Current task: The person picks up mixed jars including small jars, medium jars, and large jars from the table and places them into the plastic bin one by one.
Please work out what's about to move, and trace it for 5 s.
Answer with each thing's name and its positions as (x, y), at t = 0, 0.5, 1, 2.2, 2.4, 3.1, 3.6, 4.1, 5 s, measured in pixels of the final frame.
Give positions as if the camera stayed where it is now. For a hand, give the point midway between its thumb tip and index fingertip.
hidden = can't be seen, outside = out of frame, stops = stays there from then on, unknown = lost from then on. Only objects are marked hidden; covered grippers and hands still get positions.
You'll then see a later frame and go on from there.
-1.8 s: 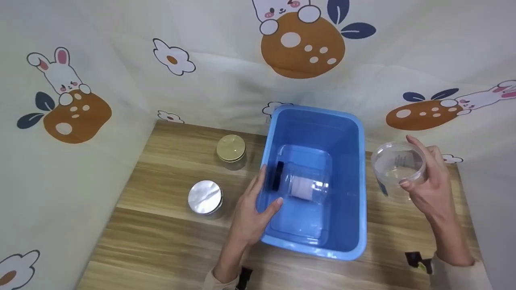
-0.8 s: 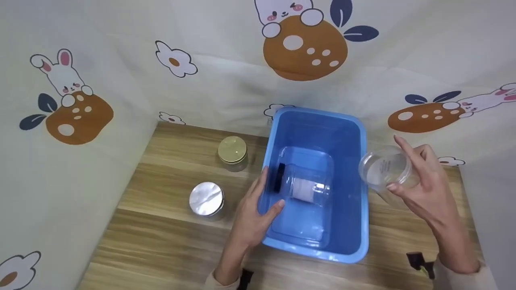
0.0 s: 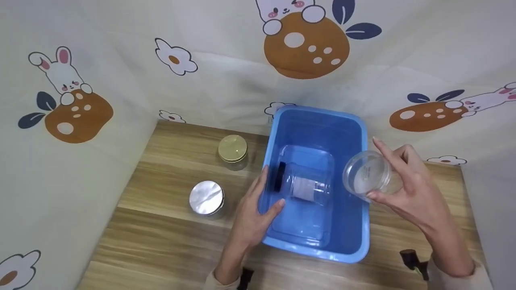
clear plastic jar with clear lid and teal label: (371, 176) (364, 178) (350, 181) (328, 192) (324, 194) (316, 198) (312, 199) (311, 202) (309, 210)
right hand: (364, 172) (354, 176) (338, 181) (315, 192) (311, 195) (302, 200) (297, 202) (292, 204) (288, 210)

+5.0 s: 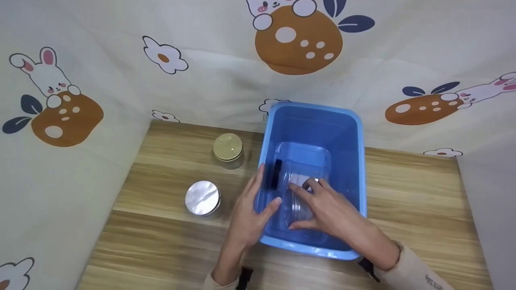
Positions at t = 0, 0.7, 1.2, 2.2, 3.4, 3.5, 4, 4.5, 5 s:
clear plastic jar with clear lid and teal label: (306, 207) (309, 211) (308, 213) (307, 215) (309, 223) stops
right hand: (285, 208) (284, 211) (282, 213) (280, 214) (287, 202) (288, 201) (303, 194) (312, 191) (323, 189)

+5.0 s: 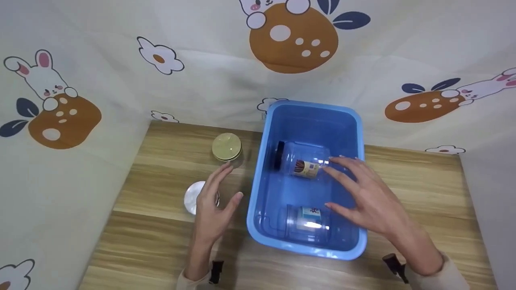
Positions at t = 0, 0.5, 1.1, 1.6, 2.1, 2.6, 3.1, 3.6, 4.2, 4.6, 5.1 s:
left hand: (235, 182) (223, 185) (212, 187) (206, 190) (207, 195) (206, 197) (204, 199) stops
right hand: (321, 189) (335, 187) (343, 186) (351, 187) (354, 189) stops

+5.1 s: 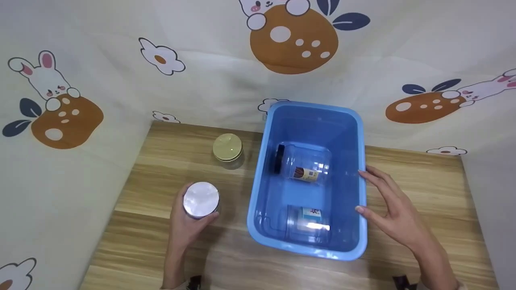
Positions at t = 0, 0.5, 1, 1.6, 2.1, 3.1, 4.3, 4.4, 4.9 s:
clear jar with silver lid: (202, 201) (202, 201) (202, 199) (204, 197) (207, 196) (212, 191) (218, 184) (219, 183) (232, 182)
left hand: (202, 201) (204, 201) (202, 198) (205, 197) (209, 195) (211, 187) (213, 177) (215, 176) (230, 176)

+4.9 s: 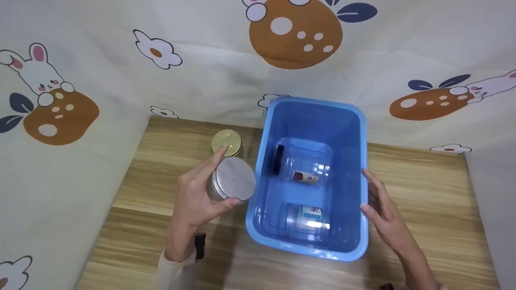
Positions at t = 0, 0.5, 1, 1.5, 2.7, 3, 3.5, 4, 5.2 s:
clear jar with silver lid: (231, 181) (240, 177) (258, 169) (265, 171) (292, 176) (296, 177) (302, 182) (299, 185) (299, 189)
left hand: (229, 175) (238, 171) (258, 166) (271, 172) (307, 181) (311, 183) (319, 188) (321, 190) (324, 192)

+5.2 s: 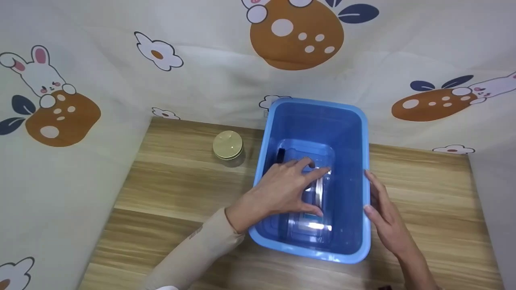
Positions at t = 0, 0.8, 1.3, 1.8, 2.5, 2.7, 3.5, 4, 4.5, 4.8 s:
left hand: (325, 194) (324, 193) (321, 190) (313, 182) (303, 173) (301, 172) (285, 164) (275, 160) (265, 155) (258, 152)

